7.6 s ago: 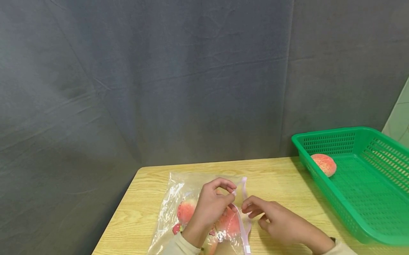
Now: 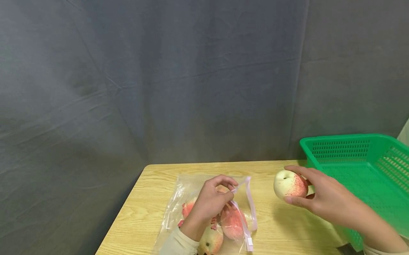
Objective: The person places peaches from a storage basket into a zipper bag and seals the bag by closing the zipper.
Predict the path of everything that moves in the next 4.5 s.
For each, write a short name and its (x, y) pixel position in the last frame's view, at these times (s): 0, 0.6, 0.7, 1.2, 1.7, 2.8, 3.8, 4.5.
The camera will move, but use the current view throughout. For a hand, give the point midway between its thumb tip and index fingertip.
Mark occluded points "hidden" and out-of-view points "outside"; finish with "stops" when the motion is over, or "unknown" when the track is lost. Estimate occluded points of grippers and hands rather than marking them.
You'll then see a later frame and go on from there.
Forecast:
red and cream peach: (291, 186) (270, 203) (268, 206) (258, 211) (254, 212) (249, 213) (242, 213) (235, 212)
pink-red peach: (234, 223) (234, 223) (234, 223) (234, 223) (229, 224) (224, 226) (219, 227) (213, 223)
right hand: (289, 184) (268, 201) (266, 204) (259, 211) (252, 213) (256, 212) (256, 215) (259, 214)

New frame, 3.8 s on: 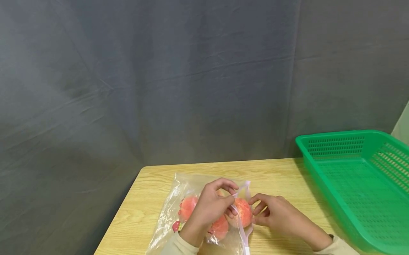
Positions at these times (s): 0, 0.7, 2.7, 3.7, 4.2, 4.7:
clear zipper bag with pink seal: (202, 215) (201, 215) (216, 209) (230, 198) stops
pink-red peach: (217, 227) (210, 224) (214, 216) (219, 195) (220, 191) (220, 192)
pale yellow peach: hidden hidden (188, 222) (206, 181) stops
pink-red peach: (189, 209) (188, 208) (200, 197) (227, 177) stops
red and yellow peach: hidden hidden (223, 194) (243, 193) (243, 190) (243, 190)
right hand: (254, 214) (257, 213) (268, 191) (278, 229) (281, 222) (278, 227)

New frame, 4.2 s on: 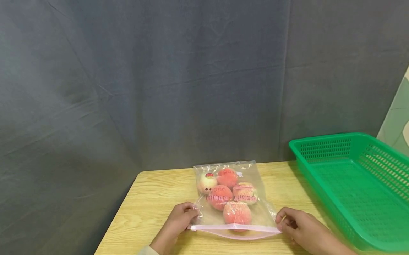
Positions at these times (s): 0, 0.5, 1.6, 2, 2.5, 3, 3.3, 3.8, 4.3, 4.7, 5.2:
clear zipper bag with pink seal: (232, 200) (232, 202) (233, 194) (230, 187) (232, 189) (232, 195) stops
red and cream peach: (237, 215) (237, 215) (238, 207) (237, 198) (240, 201) (240, 212) stops
left hand: (205, 211) (203, 220) (200, 214) (197, 206) (200, 210) stops
right hand: (283, 225) (281, 230) (284, 214) (281, 201) (280, 201) (262, 211) (221, 215) (197, 213) stops

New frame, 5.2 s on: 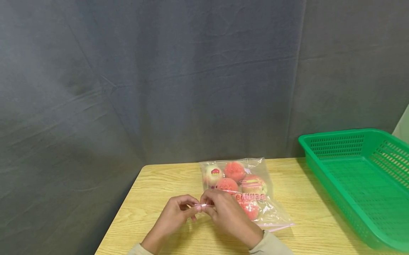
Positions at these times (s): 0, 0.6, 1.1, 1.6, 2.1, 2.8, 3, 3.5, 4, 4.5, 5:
right hand: (205, 208) (205, 210) (208, 210) (208, 209) (207, 211) (211, 211) (212, 211) (213, 211) (215, 212) stops

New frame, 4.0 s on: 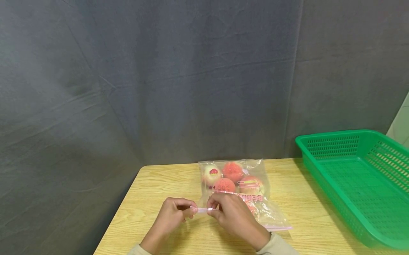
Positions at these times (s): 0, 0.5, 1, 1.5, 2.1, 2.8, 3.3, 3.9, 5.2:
right hand: (213, 212) (215, 212) (216, 213) (219, 214) (221, 215) (224, 214) (227, 215) (230, 216) (239, 218)

